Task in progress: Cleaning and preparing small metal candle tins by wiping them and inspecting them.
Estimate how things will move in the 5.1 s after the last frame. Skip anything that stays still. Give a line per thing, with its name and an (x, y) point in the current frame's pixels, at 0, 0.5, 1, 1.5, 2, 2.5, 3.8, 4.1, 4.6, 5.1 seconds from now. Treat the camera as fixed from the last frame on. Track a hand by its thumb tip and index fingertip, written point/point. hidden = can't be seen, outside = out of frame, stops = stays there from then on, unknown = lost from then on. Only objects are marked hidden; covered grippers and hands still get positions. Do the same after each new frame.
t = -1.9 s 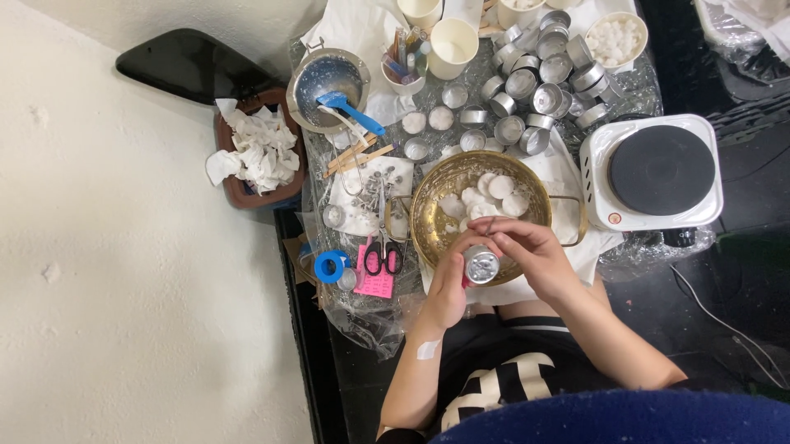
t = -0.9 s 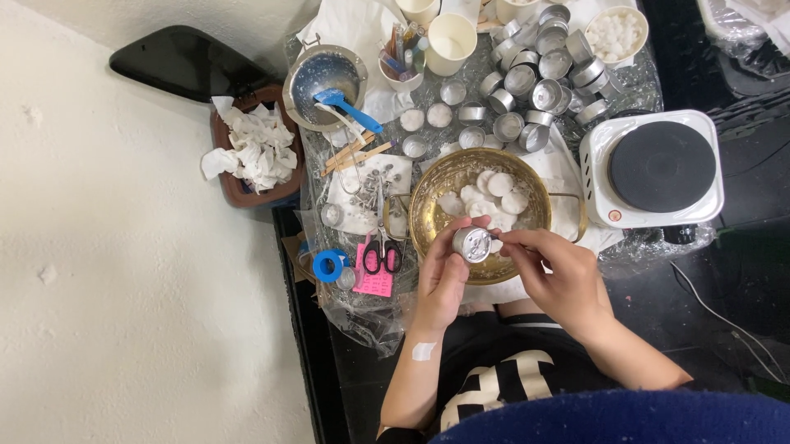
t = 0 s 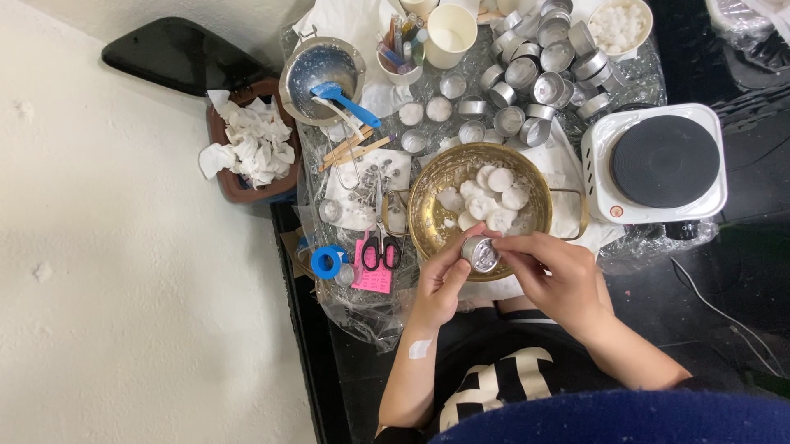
small metal candle tin: (480, 253) (479, 261) (466, 259) (460, 258) (472, 257) (472, 251) (473, 256) (472, 256) (469, 259) (472, 264)
thin metal scraping tool: (496, 250) (488, 262) (521, 233) (511, 248) (506, 257) (501, 251) hidden (486, 228) (478, 233) (481, 238)
left hand: (467, 262)/(480, 225) (467, 264)/(486, 239) (447, 259)/(469, 233) (432, 249)/(465, 234) (443, 253)/(475, 234) (447, 253)/(470, 236) (491, 275)/(465, 238) (489, 275)/(464, 239) (488, 277)/(462, 243) (490, 278)/(462, 252)
right hand: (502, 253)/(501, 240) (500, 266)/(496, 256) (511, 231)/(532, 235) (503, 256)/(510, 251) (501, 266)/(495, 247) (513, 256)/(513, 252) (504, 233)/(490, 214) (498, 226)/(492, 223) (485, 234)/(477, 222) (488, 239)/(474, 220)

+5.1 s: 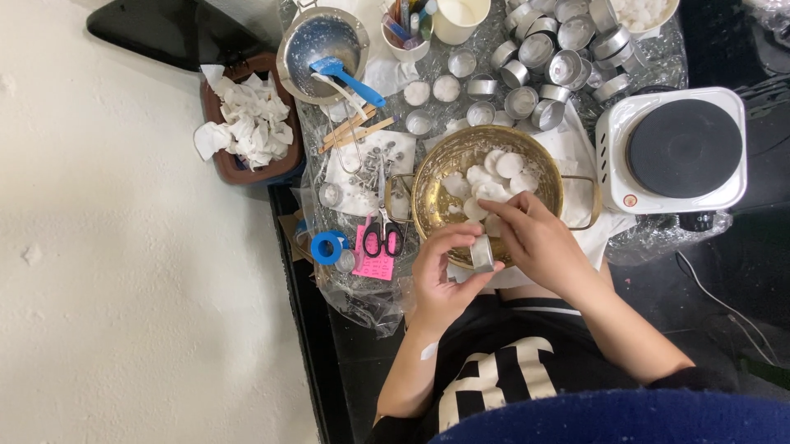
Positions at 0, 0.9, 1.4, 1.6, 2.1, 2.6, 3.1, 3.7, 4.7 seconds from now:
small metal candle tin: (481, 253) (486, 249) (482, 246) (484, 251) (475, 252) (477, 248) (665, 142) (692, 178) (692, 178)
small metal candle tin: (417, 92) (417, 92) (417, 92) (417, 92) (417, 92) (417, 92) (417, 92) (417, 92) (442, 118)
thin metal scraping tool: (491, 225) (497, 234) (503, 244) (501, 236) hidden hidden hidden hidden hidden
left hand: (498, 268)/(472, 241) (494, 266)/(479, 245) (490, 265)/(470, 238) (493, 270)/(470, 239) (486, 276)/(463, 233) (491, 273)/(467, 232) (652, 165)/(673, 101) (411, 214)/(410, 207) (462, 132)/(453, 100)
right hand: (498, 227)/(484, 206) (511, 240)/(518, 224) (516, 250)/(524, 242) (525, 241)/(535, 235) (528, 232)/(497, 207) (503, 250)/(504, 233) (613, 250)/(607, 256) (550, 261)/(545, 260) (532, 239)/(526, 231)

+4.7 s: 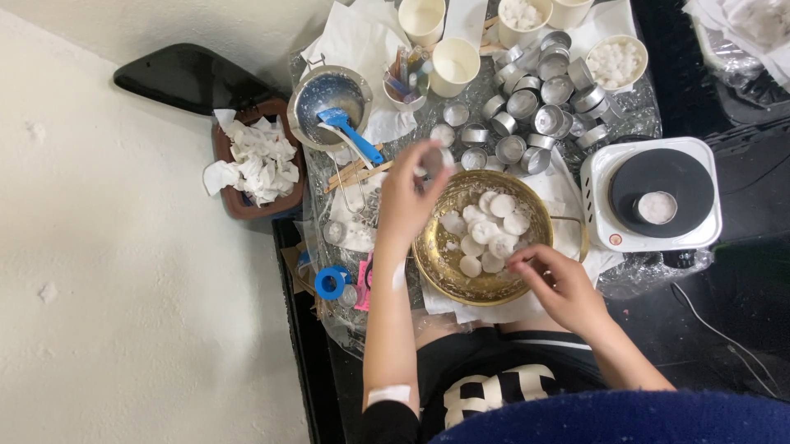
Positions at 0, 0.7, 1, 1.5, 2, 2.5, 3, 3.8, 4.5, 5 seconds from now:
small metal candle tin: (431, 160) (484, 277) (490, 280) (492, 276) (487, 267) (490, 282) stops
thin metal scraping tool: hidden hidden hidden hidden hidden (505, 288) (508, 289) (514, 290) (514, 274) (515, 263)
left hand: (449, 172)/(440, 145) (498, 303)/(479, 258) (505, 299)/(482, 268) (504, 291)/(487, 267) (497, 286)/(481, 240) (482, 293)/(498, 258) (489, 297)/(506, 267) (500, 293)/(509, 260) (497, 297)/(506, 263) (500, 300)/(504, 264)
right hand: (518, 268)/(513, 261) (502, 291)/(501, 273) (506, 287)/(509, 277) (509, 280)/(512, 270) (532, 280)/(534, 266) (514, 296)/(513, 285) (513, 296)/(514, 292) (517, 297)/(524, 279) (530, 263)/(532, 253) (530, 270)/(523, 259)

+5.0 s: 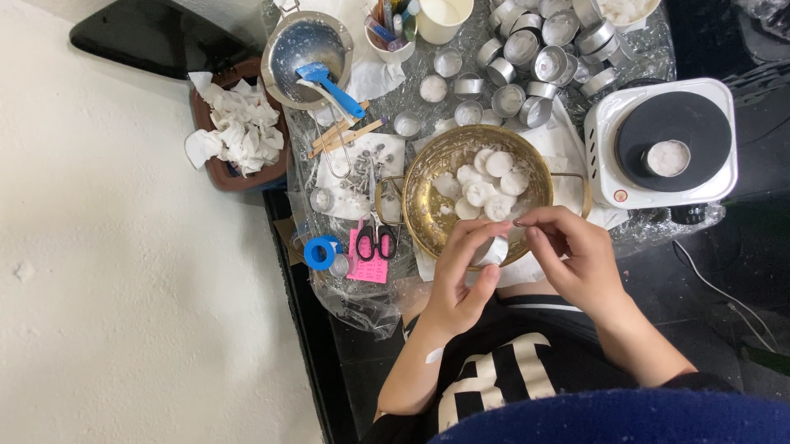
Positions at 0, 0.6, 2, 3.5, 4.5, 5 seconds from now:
small metal candle tin: (491, 252) (485, 265) (477, 261) (491, 249) stops
thin metal scraping tool: (516, 224) (504, 261) (524, 241) (508, 254) (510, 257) (513, 241)
left hand: (498, 266)/(504, 226) (486, 273)/(493, 247) (483, 268)/(477, 243) (511, 266)/(497, 220) (511, 275)/(502, 225) (505, 270)/(490, 224)
right hand: (532, 232)/(525, 220) (516, 265)/(515, 256) (508, 239)/(519, 238) (519, 253)/(514, 245) (522, 254)/(517, 248) (520, 261)/(518, 254)

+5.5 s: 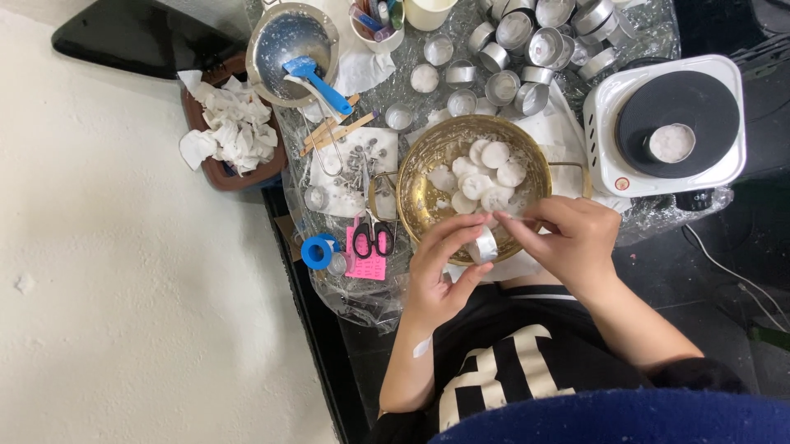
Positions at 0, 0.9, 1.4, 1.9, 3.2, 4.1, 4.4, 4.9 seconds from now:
thin metal scraping tool: (516, 220) hidden hidden (500, 248) (502, 255) (500, 256) (505, 252) (512, 246)
left hand: (492, 263)/(480, 228) (486, 254)/(460, 229) (484, 254)/(454, 219) (492, 266)/(476, 229) (498, 263)/(472, 225) (498, 265)/(470, 219) (473, 269)/(475, 221) (452, 255)/(483, 217)
right hand: (506, 211)/(524, 213) (518, 216)/(498, 178) (509, 219)/(512, 199) (511, 250)/(504, 239) (514, 251)/(514, 244) (514, 255)/(508, 251) (520, 258)/(519, 254) (521, 248)/(521, 240)

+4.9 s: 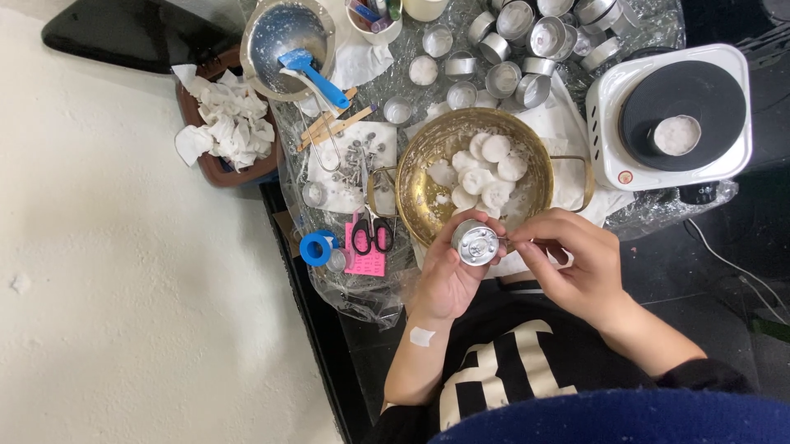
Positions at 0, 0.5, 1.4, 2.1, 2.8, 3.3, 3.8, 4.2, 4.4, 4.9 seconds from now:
small metal candle tin: (475, 243) (477, 242) (479, 243) (490, 259) (492, 255) (489, 246) (494, 252) (489, 246) (490, 245) (494, 254)
thin metal scraping tool: (510, 239) (512, 242) (508, 252) (511, 248) (511, 241) (516, 200) hidden hidden hidden hidden
left hand: (449, 250)/(481, 211) (465, 257)/(475, 211) (488, 268)/(461, 240) (504, 275)/(473, 263) (500, 283)/(483, 245) (497, 273)/(479, 241) (498, 275)/(477, 233) (486, 251)/(446, 228) (473, 241)/(474, 226) (475, 240)/(461, 237)
right hand: (519, 241)/(519, 234) (523, 243)/(521, 234) (521, 254)/(518, 247) (522, 248)/(517, 238) (528, 240)/(525, 231) (524, 214)/(511, 176) (520, 231)/(506, 212) (506, 262)/(502, 237) (504, 259)/(505, 234) (518, 251)/(513, 233)

